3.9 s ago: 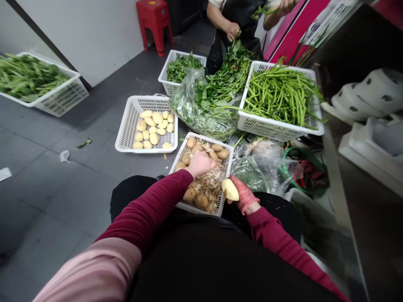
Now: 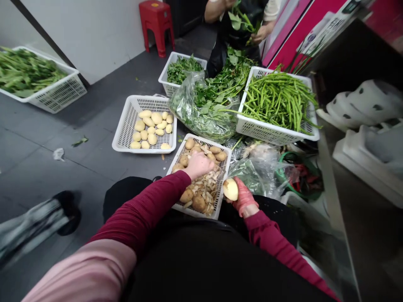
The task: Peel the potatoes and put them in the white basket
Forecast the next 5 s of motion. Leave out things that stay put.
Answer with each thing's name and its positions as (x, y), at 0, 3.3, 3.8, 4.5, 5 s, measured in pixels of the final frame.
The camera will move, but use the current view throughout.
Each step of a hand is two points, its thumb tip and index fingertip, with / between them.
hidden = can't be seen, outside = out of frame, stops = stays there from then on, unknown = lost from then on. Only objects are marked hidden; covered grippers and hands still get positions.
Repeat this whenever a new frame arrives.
metal vegetable peeler: (216, 170) (188, 152) (196, 158) (202, 165) (215, 170)
oval potato: hidden hidden hidden (219, 188) (226, 199)
left hand: (214, 162)/(209, 167) (187, 144)/(187, 155) (187, 155)/(187, 162) (194, 155)/(190, 163) (211, 164)/(206, 169)

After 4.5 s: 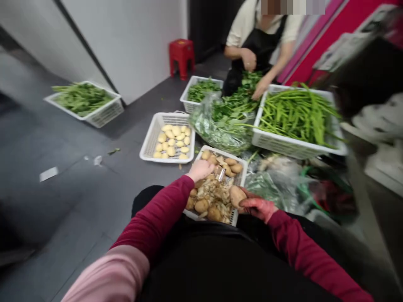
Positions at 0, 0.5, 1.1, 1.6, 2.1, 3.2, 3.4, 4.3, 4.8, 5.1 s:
metal vegetable peeler: (220, 174) (234, 180) (232, 180) (238, 193) (234, 191) (243, 214) (240, 204) (228, 183) (243, 201) (241, 198)
oval potato: (238, 197) (246, 209) (241, 206) (247, 207) (245, 215) (250, 217) (247, 208) (250, 214) (249, 203) (247, 207)
left hand: (214, 164)/(210, 171) (230, 174)/(225, 178) (228, 172)/(223, 175) (228, 173)/(224, 177) (228, 174)/(223, 178) (243, 191)/(234, 196) (238, 185)/(230, 190) (227, 174)/(223, 176) (238, 183)/(231, 186) (233, 176)/(228, 180)
right hand: (244, 207)/(236, 194) (242, 219)/(244, 204) (241, 210)/(242, 193) (243, 220)/(245, 197) (247, 224)/(238, 203) (252, 194)/(236, 202) (251, 198)/(244, 196) (249, 194)/(243, 197) stops

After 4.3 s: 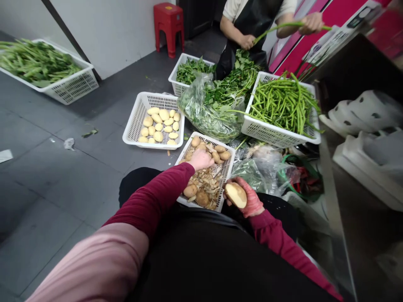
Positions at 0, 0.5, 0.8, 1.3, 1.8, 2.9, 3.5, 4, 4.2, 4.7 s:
metal vegetable peeler: (215, 168) (229, 184) (227, 181) (232, 190) (217, 168) hidden (222, 173) (229, 180) (232, 191) (217, 166)
oval potato: (236, 195) (234, 185) (233, 189) (234, 186) (234, 188) (233, 189) (234, 194) (234, 187) (234, 186) (232, 190)
left hand: (215, 159)/(211, 162) (225, 167)/(219, 171) (221, 161)/(216, 165) (231, 172)/(223, 175) (216, 158)/(211, 162) unknown

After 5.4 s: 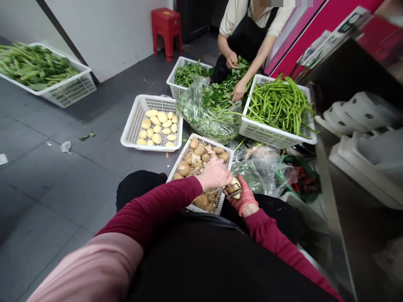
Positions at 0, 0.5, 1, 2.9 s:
metal vegetable peeler: (233, 189) (219, 171) (224, 172) (217, 168)
left hand: (229, 168)/(222, 173) (218, 160)/(213, 165) stops
right hand: (237, 174)/(231, 177) (238, 174)/(231, 178) (245, 173)/(234, 177) (236, 176)/(229, 179)

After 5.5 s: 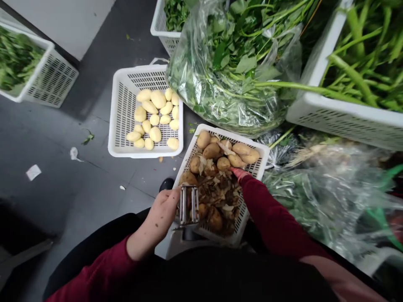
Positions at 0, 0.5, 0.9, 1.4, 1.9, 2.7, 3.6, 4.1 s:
metal vegetable peeler: (188, 206) (191, 221) (190, 213) (223, 215) (238, 240) (250, 250) (253, 265) (258, 258)
large oblong potato: hidden hidden hidden (252, 251) outside outside outside outside
left hand: (188, 186)/(180, 208) (189, 198)/(180, 220) (183, 197)/(176, 218) (206, 199)/(201, 202) (239, 224)/(229, 220) (242, 225)/(229, 221) (244, 234)/(231, 237) (253, 249)/(260, 244)

